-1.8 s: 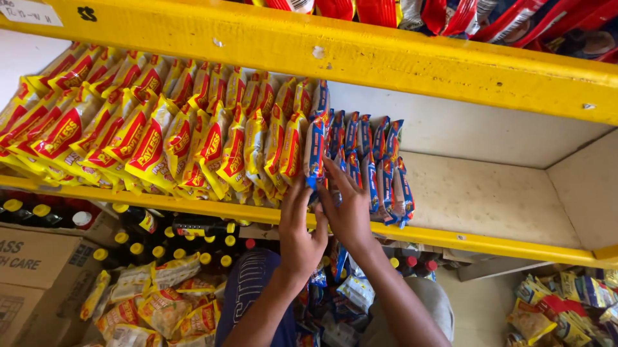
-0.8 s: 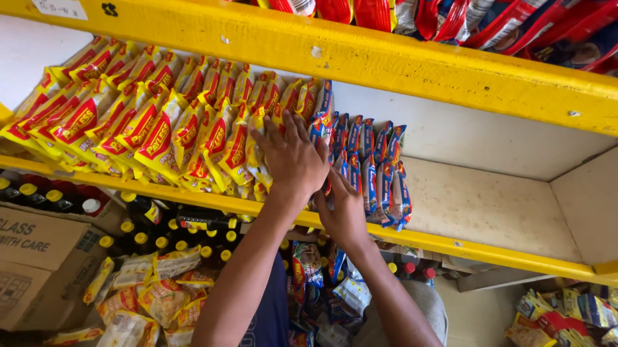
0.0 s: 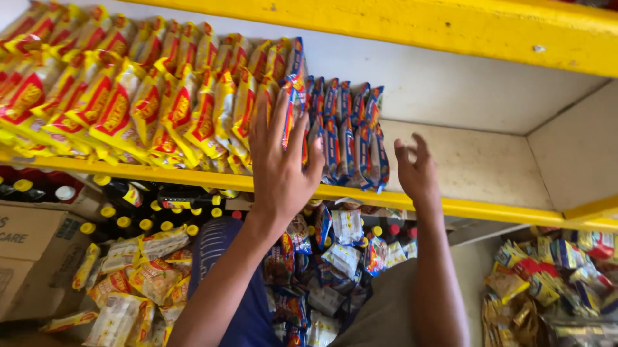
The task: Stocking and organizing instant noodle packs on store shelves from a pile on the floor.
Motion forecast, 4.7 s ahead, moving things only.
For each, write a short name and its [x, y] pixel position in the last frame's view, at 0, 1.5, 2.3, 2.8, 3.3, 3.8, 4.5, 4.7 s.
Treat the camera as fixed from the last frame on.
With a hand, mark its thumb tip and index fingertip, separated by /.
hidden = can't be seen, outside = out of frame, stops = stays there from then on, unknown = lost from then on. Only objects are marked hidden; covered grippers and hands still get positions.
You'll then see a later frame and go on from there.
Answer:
blue instant noodle pack: hidden [363, 299] [360, 302] [361, 304] [365, 282] [385, 268] [383, 258] [381, 246]
left hand: [318, 141]/[306, 116] [355, 308]/[344, 295] [341, 317]/[343, 303] [352, 315]/[343, 299] [355, 288]/[355, 268] [368, 266]/[368, 264] [357, 252]/[369, 242] [375, 283]/[372, 238]
right hand: [398, 142]/[412, 132] [381, 313]/[376, 306] [374, 314]/[372, 310] [375, 308]/[371, 303] [380, 276]/[377, 265] [407, 262]/[406, 252] [401, 266]/[397, 246] [406, 263]/[415, 257]

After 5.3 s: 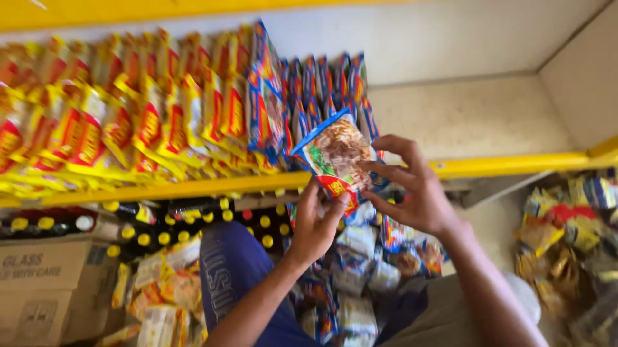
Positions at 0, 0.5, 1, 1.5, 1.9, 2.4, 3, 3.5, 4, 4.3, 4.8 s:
blue instant noodle pack: [337, 156] [301, 71] [274, 71] [270, 64] [280, 64] [280, 64] hidden hidden hidden hidden hidden
left hand: [344, 197]/[339, 178] [332, 113]/[288, 80] [317, 107]/[267, 75] [311, 102]/[260, 77] [321, 119]/[280, 85] [338, 207]/[334, 169] [385, 270]/[380, 223] [388, 261]/[381, 217] [383, 262]/[375, 220] [368, 288]/[375, 250] [353, 278]/[357, 251]
right hand: [367, 197]/[363, 164] [310, 116]/[313, 79] [293, 102]/[289, 88] [288, 109]/[286, 77] [307, 98]/[305, 74] [338, 196]/[331, 177] [366, 242]/[365, 235] [365, 239]/[365, 234] [363, 243]/[366, 241] [385, 238]/[378, 228] [394, 260]/[388, 248]

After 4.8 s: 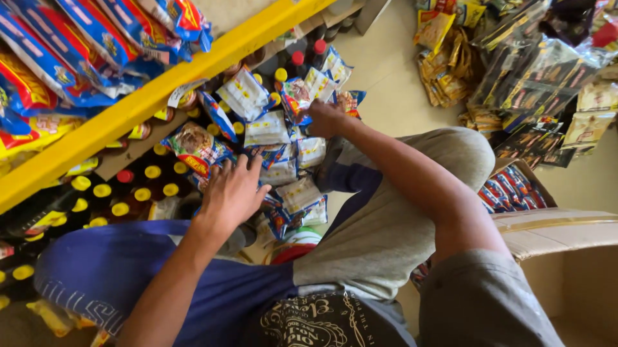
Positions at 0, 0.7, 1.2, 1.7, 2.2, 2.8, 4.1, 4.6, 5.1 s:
blue instant noodle pack: [295, 96] [293, 104] [268, 130] [202, 226] [19, 253] [54, 163] hidden hidden hidden
left hand: [267, 189]/[257, 157] [280, 162]/[274, 149] [251, 145]/[250, 143] [274, 152]/[267, 122] [226, 142]/[219, 127] [174, 141]/[163, 109] [88, 156]/outside outside outside
right hand: [312, 129]/[301, 119] [303, 158]/[292, 134] [268, 195]/[240, 178] [302, 114]/[312, 105] [296, 70]/[287, 62] [265, 11]/[269, 14] [21, 103]/outside [9, 102]/outside outside

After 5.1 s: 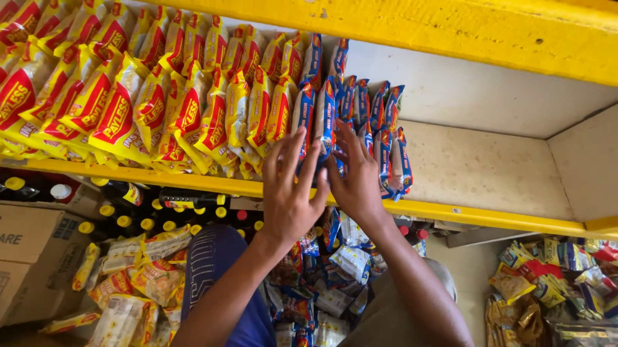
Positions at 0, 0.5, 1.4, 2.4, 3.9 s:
left hand: [322, 170]/[315, 139] [385, 115]/[370, 65] [367, 128]/[368, 74] [348, 276]/[332, 268] [341, 285]/[331, 273]
right hand: [329, 157]/[339, 121] [328, 173]/[338, 134] [388, 170]/[384, 154] [467, 292]/[461, 287] [413, 277]/[433, 261]

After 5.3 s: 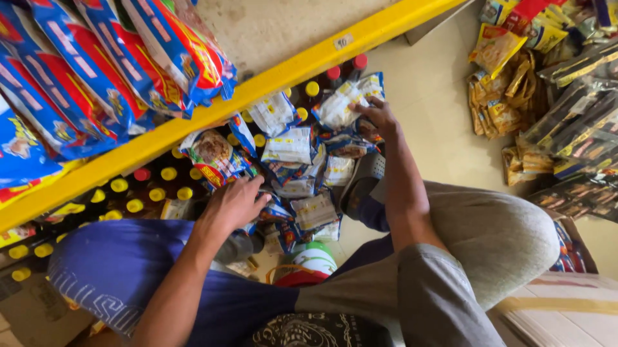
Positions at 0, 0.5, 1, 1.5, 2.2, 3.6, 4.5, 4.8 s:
blue and white noodle pack: [340, 106] [332, 126] [309, 167] [300, 150] [269, 171] [214, 195] [195, 189] [195, 189]
blue and white noodle pack: [370, 89] [359, 121] [345, 152] [338, 127] [294, 145] [258, 201] [225, 191] [225, 191]
red, green and white tub: [307, 266] [307, 266] [307, 266] [294, 256] [294, 276] [291, 270] stops
left hand: [268, 197]/[258, 185] [275, 198]/[267, 181] [278, 203]/[266, 186] [302, 261]/[298, 256] [305, 259]/[296, 250] [247, 212]/[239, 202] [190, 234]/[183, 233] [196, 235]/[188, 229]
right hand: [350, 107]/[363, 101] [347, 131]/[348, 130] [323, 168]/[325, 159] [318, 146]/[326, 150] [296, 162]/[300, 158] [255, 205]/[259, 176] [263, 253]/[271, 243] [266, 254]/[269, 246]

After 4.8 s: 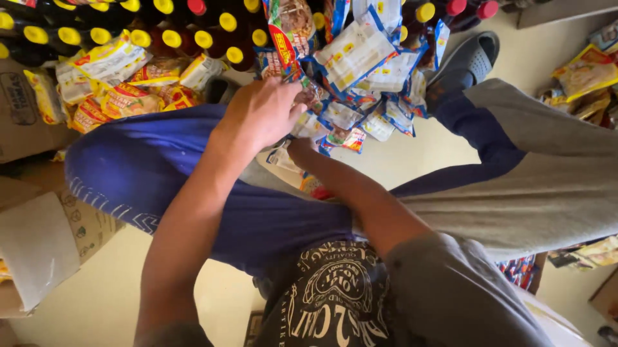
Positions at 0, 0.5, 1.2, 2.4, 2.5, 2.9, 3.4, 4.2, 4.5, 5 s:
blue and white noodle pack: [355, 52] [355, 52] [406, 68] [477, 70] [466, 96] [539, 22] hidden hidden hidden hidden
blue and white noodle pack: [283, 159] [328, 122] hidden hidden hidden hidden hidden hidden hidden hidden
left hand: [302, 107]/[292, 96] [304, 102]/[293, 84] [387, 120]/[390, 65] [341, 62]/[352, 40] [351, 65]/[361, 39] [445, 123]/outside unknown
right hand: [305, 162]/[310, 156] [341, 139]/[338, 138] [467, 97]/[538, 11] [542, 109]/[591, 78] [509, 132]/[565, 88] [518, 112]/[606, 31] unknown

